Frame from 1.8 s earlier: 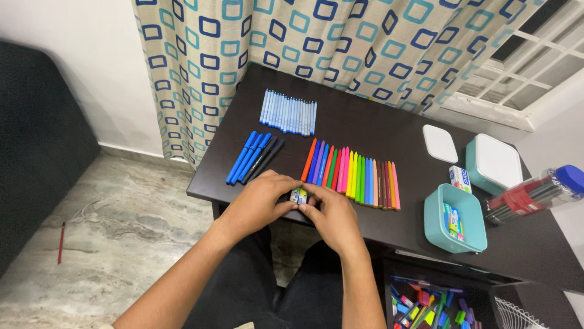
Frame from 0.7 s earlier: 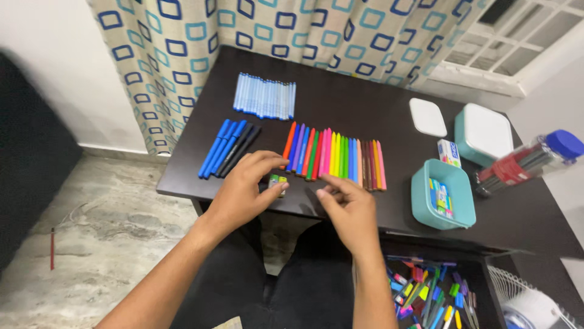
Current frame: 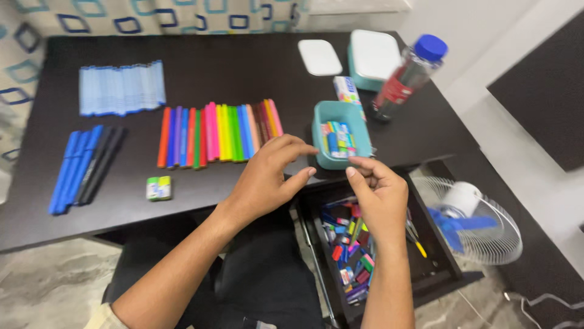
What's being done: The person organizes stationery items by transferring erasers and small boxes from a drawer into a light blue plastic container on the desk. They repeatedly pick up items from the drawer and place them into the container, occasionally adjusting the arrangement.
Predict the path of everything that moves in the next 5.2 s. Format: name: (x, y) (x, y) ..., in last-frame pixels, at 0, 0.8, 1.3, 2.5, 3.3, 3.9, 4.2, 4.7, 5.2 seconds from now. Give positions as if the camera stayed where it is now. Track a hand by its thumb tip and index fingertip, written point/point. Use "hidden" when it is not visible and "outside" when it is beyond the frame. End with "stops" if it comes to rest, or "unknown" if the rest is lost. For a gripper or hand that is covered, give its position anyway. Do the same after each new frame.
white eraser with red printed sleeve: hidden hidden (349, 257) (349, 257) (349, 257) (350, 254) (356, 243) (368, 224) (378, 200)
left hand: (312, 173)/(314, 152) (393, 215)/(399, 208) (364, 218)/(369, 214) (345, 201)/(353, 192) (346, 200)/(353, 190) (349, 201)/(354, 193) (349, 204)/(355, 196) (355, 211)/(361, 204) (374, 211)/(380, 187)
right hand: (349, 172)/(351, 160) (414, 212)/(413, 205) (376, 230)/(377, 227) (364, 223)/(366, 217) (354, 229)/(355, 223) (351, 256)/(352, 247) (350, 256)/(352, 250) (372, 221)/(378, 214) (384, 197)/(386, 191)

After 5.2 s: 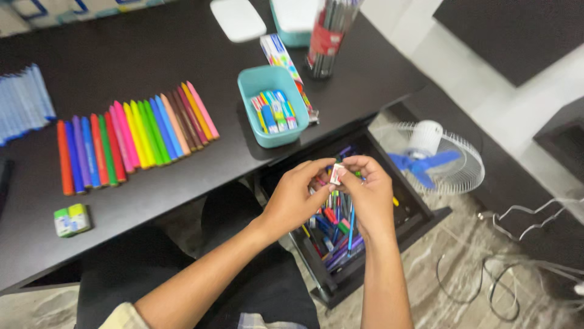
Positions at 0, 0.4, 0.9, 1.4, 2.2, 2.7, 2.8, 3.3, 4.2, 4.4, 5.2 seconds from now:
white eraser with red printed sleeve: (337, 174) (259, 155) (95, 191) (88, 204) (94, 211) stops
small blue and white eraser: (328, 243) (328, 243) (328, 243) (328, 243) (328, 243) (328, 243) (328, 243) (328, 243) hidden hidden (342, 212)
left hand: (330, 189)/(334, 160) (247, 177)/(247, 142) (67, 223)/(48, 189) (61, 241)/(38, 199) (48, 220)/(20, 192) (148, 208)/(143, 182) (189, 207)/(190, 184) (327, 193)/(334, 181) (329, 237)/(336, 233) (332, 231)/(334, 231) (336, 215)/(339, 208)
right hand: (341, 170)/(343, 162) (259, 169)/(256, 137) (94, 209)/(77, 179) (90, 218)/(82, 193) outside outside outside (353, 177)/(345, 182) (347, 208)/(349, 206) (347, 210)/(349, 207) (339, 223)/(340, 207)

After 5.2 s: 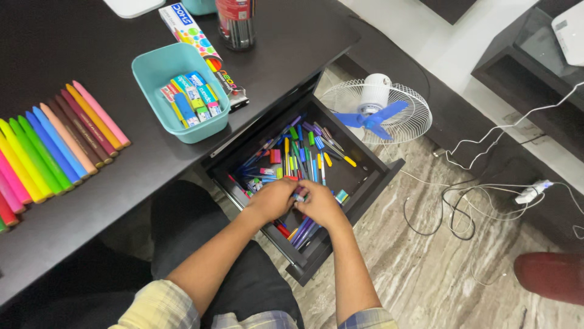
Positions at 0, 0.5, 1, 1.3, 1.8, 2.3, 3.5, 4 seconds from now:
small blue and white eraser: (299, 194) (297, 190) (293, 164) (261, 157) (49, 187) outside outside outside
left hand: (292, 199)/(295, 190) (293, 190)/(293, 180) (278, 176)/(278, 171) (237, 181)/(236, 171) outside outside outside outside
right hand: (297, 206)/(296, 189) (297, 197)/(296, 179) (289, 174)/(295, 152) (263, 166)/(268, 137) (92, 193)/(86, 148) outside outside outside

